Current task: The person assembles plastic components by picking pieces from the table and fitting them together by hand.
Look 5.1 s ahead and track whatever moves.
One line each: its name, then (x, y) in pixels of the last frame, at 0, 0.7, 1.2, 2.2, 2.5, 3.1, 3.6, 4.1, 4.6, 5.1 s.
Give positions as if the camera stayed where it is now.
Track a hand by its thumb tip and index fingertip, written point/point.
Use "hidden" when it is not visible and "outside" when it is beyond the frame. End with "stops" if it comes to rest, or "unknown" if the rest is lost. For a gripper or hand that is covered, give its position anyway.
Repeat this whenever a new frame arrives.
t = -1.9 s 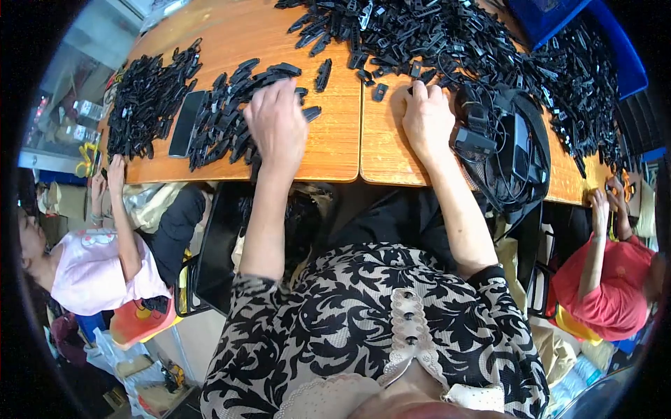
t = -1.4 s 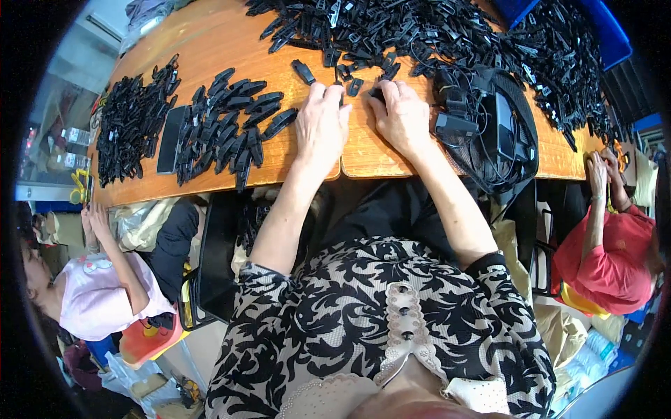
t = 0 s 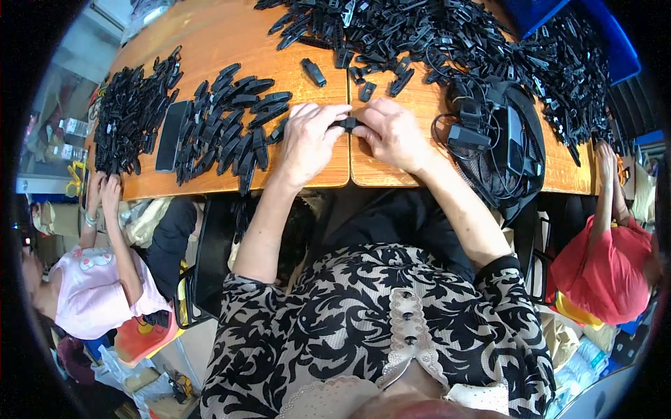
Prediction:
black plastic clip body: (342, 124) (280, 145) (238, 136) stops
black plastic clip body: hidden hidden (290, 39) (344, 140) (345, 139) (265, 125) stops
small black plastic clip lever: (367, 91) (380, 126) (376, 122) (377, 131) (365, 140) hidden hidden hidden hidden hidden
black plastic clip body: hidden hidden hidden (342, 90) (342, 90) (342, 90) (352, 111) (355, 113) (344, 109) (357, 118)
small black plastic clip lever: hidden hidden hidden hidden hidden hidden hidden (361, 124) (335, 148) (386, 128)
left hand: (341, 129)/(348, 109) (265, 155)/(265, 138) (289, 46)/(287, 32) (335, 143)/(339, 121) (341, 145)/(344, 125) (311, 96)/(334, 75) (342, 121)/(346, 104) (342, 119)/(347, 103) (337, 113)/(340, 100) (345, 121)/(351, 103)
right hand: (359, 129)/(365, 124) (371, 133)/(384, 123) (374, 128)/(374, 114) (385, 141)/(386, 128) (374, 150)/(374, 137) (359, 80)/(362, 72) (394, 130)/(388, 119) (390, 108)/(379, 90) (353, 154)/(334, 139) (399, 135)/(402, 134)

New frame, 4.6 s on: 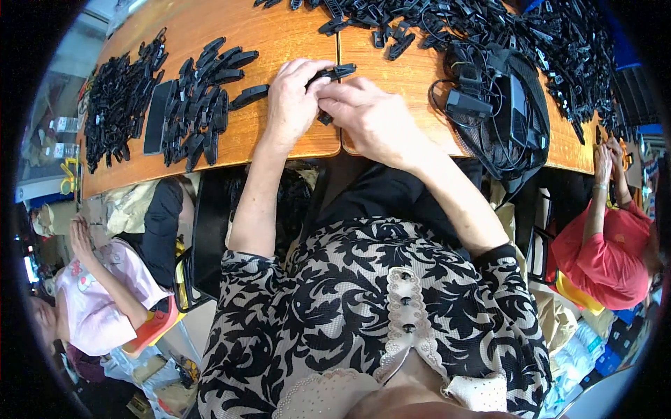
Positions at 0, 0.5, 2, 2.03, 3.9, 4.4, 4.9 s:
black plastic clip body: (331, 73) (346, 82) (284, 60) stops
small black plastic clip lever: (326, 117) (380, 96) hidden hidden hidden hidden hidden
black plastic clip body: hidden hidden (338, 87) (338, 87) (328, 83) (336, 86) (306, 83)
left hand: (327, 81)/(330, 67) (335, 89)/(342, 69) (325, 76)/(352, 55) (330, 74)/(357, 56) (317, 86)/(332, 63) (330, 94)/(340, 67) (289, 95)/(294, 74)
right hand: (344, 122)/(323, 107) (394, 103)/(397, 101) (370, 59)/(381, 33) (380, 52)/(388, 31) (351, 96)/(361, 88) (367, 96)/(376, 89) (364, 62)/(361, 45)

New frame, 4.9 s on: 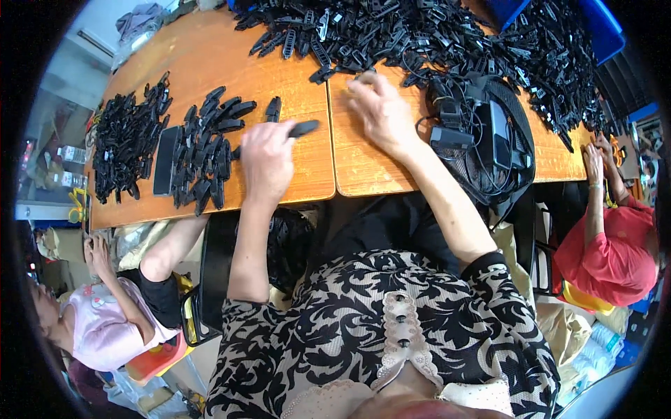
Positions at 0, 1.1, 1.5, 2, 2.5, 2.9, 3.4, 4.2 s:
black plastic clip body: (302, 129) (273, 121) (263, 118) (263, 118) (263, 118) (263, 118) hidden hidden
black plastic clip body: hidden (328, 64) (343, 115) (335, 127) (334, 145) (335, 138) (302, 135) (251, 133)
small black plastic clip lever: hidden (349, 121) (370, 119) (373, 127) (361, 134) hidden hidden hidden
black plastic clip body: hidden hidden hidden hidden hidden hidden (285, 58) (323, 117)
left hand: (288, 140)/(291, 120) (315, 65)/(322, 54) (317, 126)/(330, 116) (342, 121)/(330, 103) (327, 144)/(332, 122) (321, 144)/(327, 125) (270, 64)/(272, 46) (314, 129)/(315, 111)
right hand: (354, 105)/(350, 88) (352, 125)/(352, 117) (375, 139)/(378, 112) (375, 136)/(381, 127) (368, 141)/(369, 129) (340, 141)/(347, 133) (362, 102)/(362, 89) (376, 134)/(373, 120)

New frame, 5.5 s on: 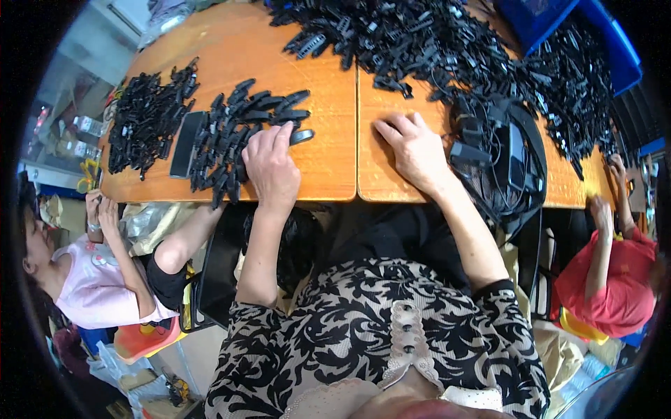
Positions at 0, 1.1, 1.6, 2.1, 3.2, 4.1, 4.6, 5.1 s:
black plastic clip body: (300, 136) (280, 151) (280, 151) (280, 151) hidden hidden hidden hidden
black plastic clip body: hidden (349, 103) (367, 142) (357, 149) (311, 137) (293, 140) (293, 140) hidden
small black plastic clip lever: hidden (390, 138) (394, 138) (380, 147) hidden hidden hidden hidden
black plastic clip body: hidden (340, 92) (333, 117) (333, 117) (333, 117) (360, 145) (355, 147) (334, 136)
left hand: (287, 143)/(295, 125) (347, 115)/(343, 90) (350, 150)/(353, 146) (347, 154)/(352, 134) (295, 148)/(298, 133) (351, 152)/(354, 130) (349, 153)/(354, 135) (321, 145)/(325, 124)
right hand: (392, 142)/(381, 124) (394, 148)/(397, 134) (394, 147)/(400, 136) (386, 156)/(385, 142) (388, 98)/(399, 77) (400, 152)/(398, 139) (386, 158)/(380, 144) (382, 143)/(375, 128)

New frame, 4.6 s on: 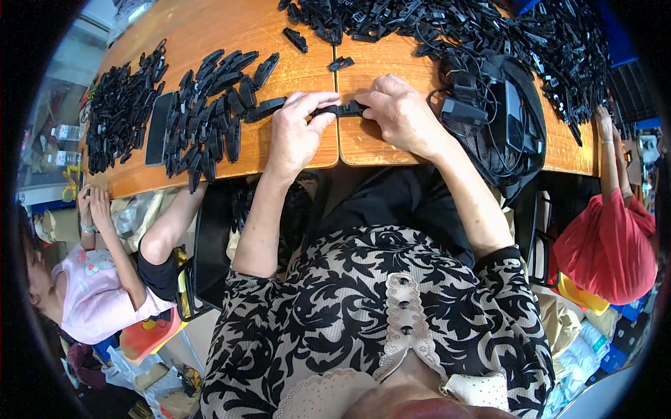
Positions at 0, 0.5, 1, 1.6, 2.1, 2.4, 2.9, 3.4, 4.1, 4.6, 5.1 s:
black plastic clip body: (335, 109) (312, 99) (275, 103) (275, 103) (275, 103) (275, 103) (275, 103) (275, 103) hidden hidden hidden
black plastic clip body: (296, 40) (296, 40) (299, 42) (347, 92) (352, 103) (359, 127) (353, 122) (347, 115) (289, 106) (250, 103) (250, 103)
black plastic clip body: hidden hidden hidden (286, 25) (286, 25) (286, 25) (286, 25) (286, 25) (286, 25) (330, 61) (368, 114)
small black plastic clip lever: (341, 64) (341, 64) (341, 64) (341, 64) (341, 64) (341, 64) (341, 64) (341, 64) (366, 85) (370, 80) (386, 77)
left hand: (330, 116)/(334, 96) (298, 109)/(301, 87) (290, 30)/(301, 16) (341, 103)/(337, 88) (351, 127)/(353, 102) (344, 122)/(369, 108) (347, 127)/(361, 103) (345, 123)/(355, 98) (271, 26)/(272, 11) (332, 78)/(319, 66) (343, 103)/(370, 87)
right hand: (371, 119)/(363, 103) (365, 102)/(357, 86) (375, 118)/(371, 99) (385, 132)/(388, 118) (385, 97)/(393, 87) (391, 119)/(396, 107) (384, 136)/(389, 127) (365, 130)/(372, 127) (368, 94)/(363, 75) (375, 88)/(382, 81) (382, 84)/(390, 79)

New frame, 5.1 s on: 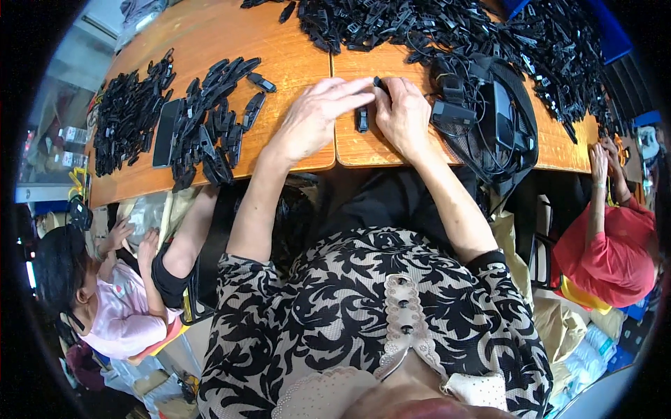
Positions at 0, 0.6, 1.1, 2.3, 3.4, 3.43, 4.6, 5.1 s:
black plastic clip body: (362, 117) (348, 114) (346, 116) (339, 110) (352, 125) (355, 125) (349, 118) (261, 91)
small black plastic clip lever: (380, 84) (375, 117) (372, 118) hidden hidden hidden hidden hidden
left hand: (340, 109)/(364, 93) (345, 120)/(355, 101) (344, 123)/(353, 102) (333, 119)/(342, 94) (346, 131)/(358, 104) (344, 131)/(355, 100) (348, 129)/(346, 84) (240, 91)/(245, 71)
right hand: (376, 91)/(384, 86) (379, 127)/(384, 112) (379, 129)/(383, 119) (354, 122)/(359, 114) (372, 120)/(371, 110) (378, 102)/(378, 93) (367, 124)/(366, 117) (399, 64)/(405, 48)

